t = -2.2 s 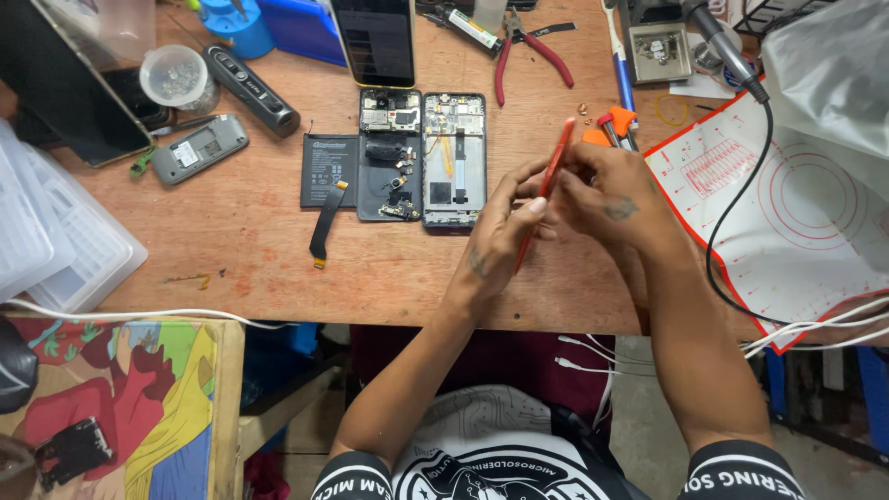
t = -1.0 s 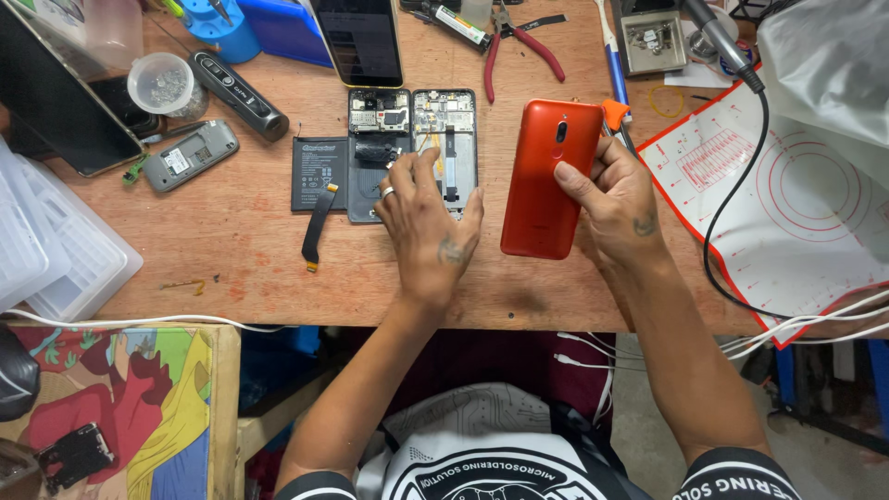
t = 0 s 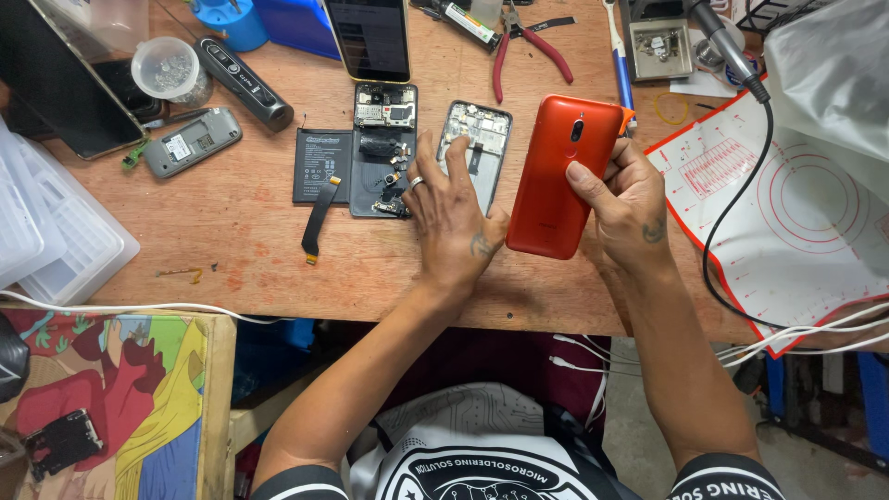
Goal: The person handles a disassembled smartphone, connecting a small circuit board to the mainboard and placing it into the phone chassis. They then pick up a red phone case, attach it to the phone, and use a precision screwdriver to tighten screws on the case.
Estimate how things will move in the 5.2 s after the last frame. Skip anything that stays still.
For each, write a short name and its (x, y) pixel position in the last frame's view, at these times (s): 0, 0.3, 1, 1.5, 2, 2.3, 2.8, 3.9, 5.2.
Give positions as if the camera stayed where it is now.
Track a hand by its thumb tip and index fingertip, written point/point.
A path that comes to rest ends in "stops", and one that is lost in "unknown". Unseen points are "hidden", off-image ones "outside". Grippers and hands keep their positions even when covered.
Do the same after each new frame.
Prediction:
red smartphone: (564, 176) (566, 176) (545, 181) (529, 191) (522, 204) (510, 212) (501, 205) (508, 195) (503, 201)
silver phone chassis with circuit board: (471, 164) (471, 163) (373, 142) (381, 138) stops
left hand: (503, 208)/(461, 136) (496, 208)/(450, 139) (411, 176)/(359, 122) (486, 175)/(497, 168) (500, 201)/(513, 178) (503, 211)/(512, 172) (510, 206)/(501, 163) (470, 174)/(496, 186) (479, 180)/(495, 185)
right hand: (572, 164)/(580, 150) (571, 156)/(577, 141) (552, 165)/(559, 150) (539, 165)/(527, 148) (521, 187)/(516, 169) (508, 189)/(500, 172) (506, 207)/(497, 165) (525, 194)/(523, 172) unknown

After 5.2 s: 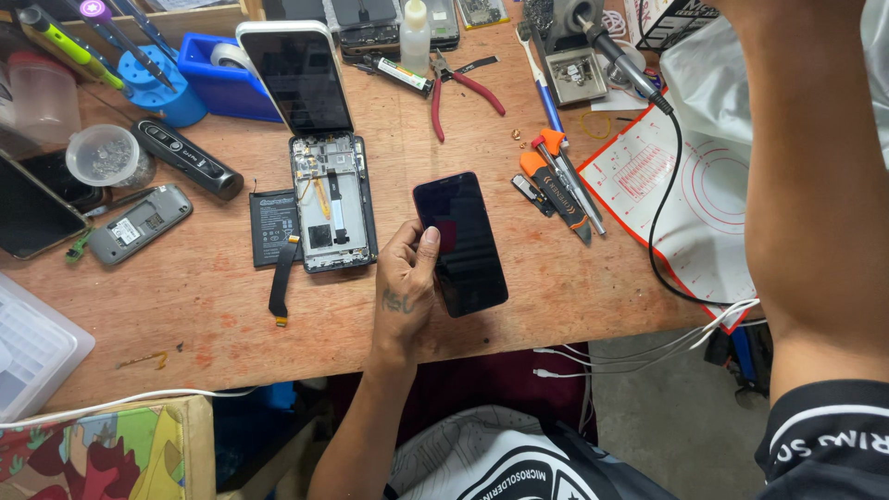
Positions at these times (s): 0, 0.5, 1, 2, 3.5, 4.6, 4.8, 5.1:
red smartphone: (461, 243) (466, 244) (457, 245) (464, 246) (480, 238) (475, 252) (473, 255) (479, 244)
metal SIM ejector pin: hidden hidden hidden (449, 241) (432, 229) (436, 246) (434, 247) (438, 236)
left hand: (435, 228)/(451, 228) (441, 227)/(454, 232) (424, 228)/(442, 245) (462, 243)/(450, 224) (429, 239)/(427, 231) (431, 247)/(428, 253) (432, 247)/(430, 259) (436, 237)/(435, 245)

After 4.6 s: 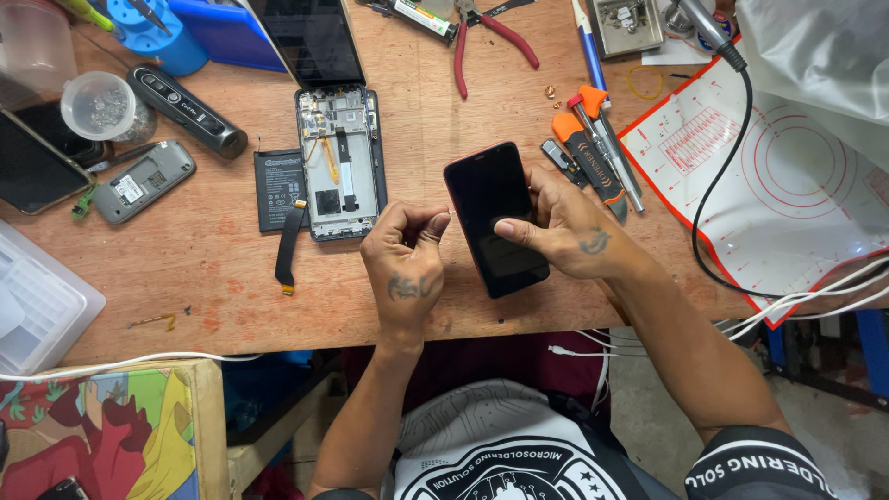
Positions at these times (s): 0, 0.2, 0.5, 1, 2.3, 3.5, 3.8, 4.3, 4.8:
red smartphone: (496, 219) (493, 222) (501, 210) (521, 191) (515, 192) (511, 193) (517, 188) (520, 186) (534, 177)
metal SIM ejector pin: (453, 211) (451, 212) (456, 200) (435, 233) hidden (434, 107) stops
left hand: (447, 211)/(444, 219) (448, 212)/(445, 224) (454, 201)/(452, 209) (428, 232)/(427, 232) (436, 77)/(436, 77) (468, 162)/(468, 174) (469, 159)/(469, 175) (474, 157)/(476, 152) (464, 163)/(477, 147)
right hand: (495, 227)/(489, 176) (493, 233)/(487, 180) (498, 218)/(493, 173) (515, 198)/(513, 157) (510, 200)/(509, 154) (507, 198)/(508, 156) (516, 186)/(518, 152) (518, 184)/(522, 154) (532, 170)/(536, 143)

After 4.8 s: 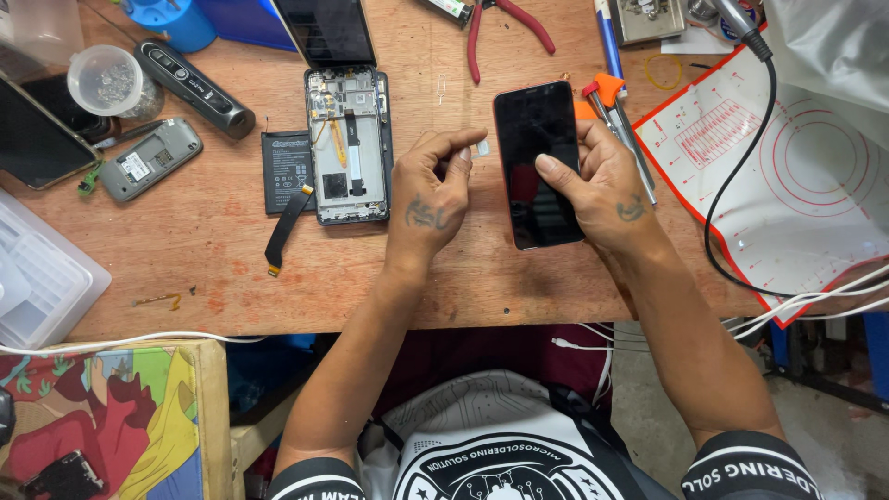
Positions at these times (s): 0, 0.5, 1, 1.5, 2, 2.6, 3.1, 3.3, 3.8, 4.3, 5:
red smartphone: (539, 165) (554, 159) (540, 169) (525, 188) (527, 178) (526, 182) (522, 182) (524, 183) (535, 188) (541, 193) (548, 211)
left hand: (467, 149)/(481, 133) (484, 121)/(477, 117) (498, 151)/(508, 99) (506, 167)/(499, 117) (492, 172)/(498, 118) (488, 168)/(502, 134) (478, 155)/(492, 151) (477, 155)/(495, 157) (478, 166)/(500, 179) (483, 179)/(504, 187) (498, 201)/(523, 183)
right hand: (538, 158)/(543, 130) (550, 150)/(557, 116) (545, 156)/(534, 126) (515, 171)/(491, 142) (503, 192)/(533, 101) (490, 229)/(544, 100) (493, 232)/(543, 105) (498, 236)/(538, 104) (523, 243)/(540, 115) (538, 247)/(537, 127) (552, 264)/(522, 150)

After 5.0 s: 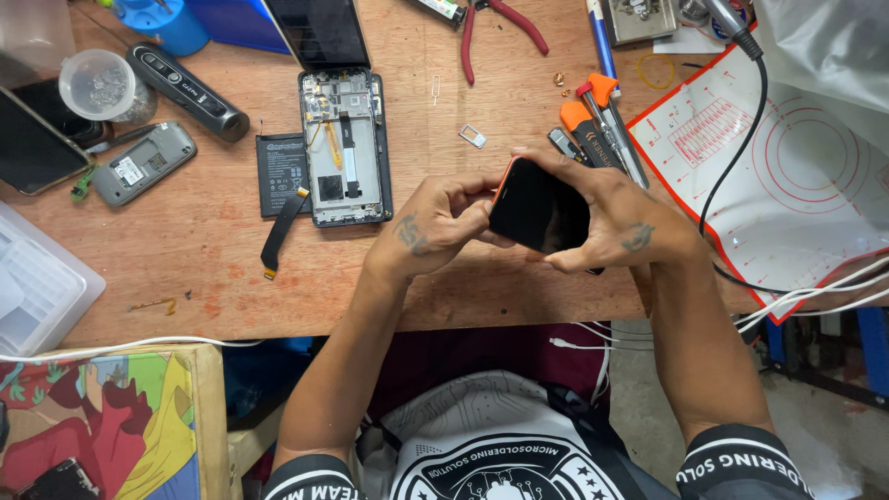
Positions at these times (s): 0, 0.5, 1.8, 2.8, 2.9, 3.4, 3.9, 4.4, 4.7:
red smartphone: (545, 211) (533, 153) (547, 184) (553, 140) (550, 141) (545, 144) (546, 141) (548, 142) (534, 153)
left hand: (494, 201)/(519, 183) (454, 169)/(469, 145) (463, 175)/(488, 159) (486, 184)/(495, 173) (490, 192)/(498, 169) (504, 197)/(519, 158) (512, 218)/(529, 155) (511, 220)/(528, 161) (505, 206)/(518, 182)
right hand: (550, 264)/(518, 150) (566, 156)/(583, 95) (577, 140)/(576, 114) (564, 137)/(528, 123) (562, 135)/(528, 115) (562, 111)/(538, 91) (562, 107)/(541, 91) (559, 110)/(543, 81) (545, 118)/(529, 99)

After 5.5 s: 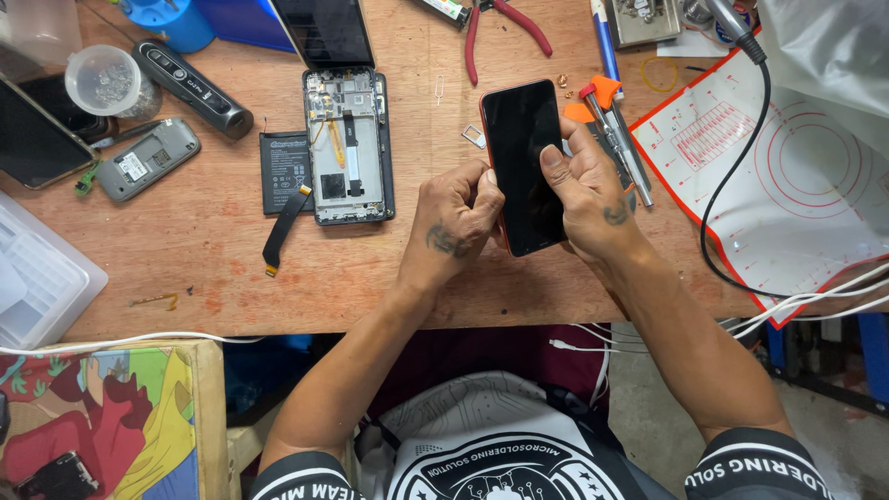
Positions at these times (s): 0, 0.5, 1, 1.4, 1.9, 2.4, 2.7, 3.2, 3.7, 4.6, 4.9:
red smartphone: (528, 168) (519, 179) (516, 190) (520, 192) (538, 196) (553, 206) (562, 220) (565, 232) (560, 241) (559, 227) (558, 225)
left hand: (494, 175)/(503, 195) (479, 158)/(494, 150) (461, 150)/(475, 123) (459, 154)/(478, 133) (470, 174)/(491, 155) (483, 190)/(499, 182) (498, 212)/(504, 203) (504, 237)/(525, 183) (497, 228)/(518, 200) (498, 238)/(530, 171) (498, 223)/(524, 167)
right hand: (535, 135)/(520, 110) (526, 150)/(512, 119) (526, 169)/(509, 136) (529, 172)/(512, 136) (548, 180)/(530, 143) (558, 192)/(531, 158) (567, 206)/(533, 176) (571, 218)/(539, 193) (565, 227)/(533, 202) (562, 211)/(535, 187) (565, 209)/(540, 183)

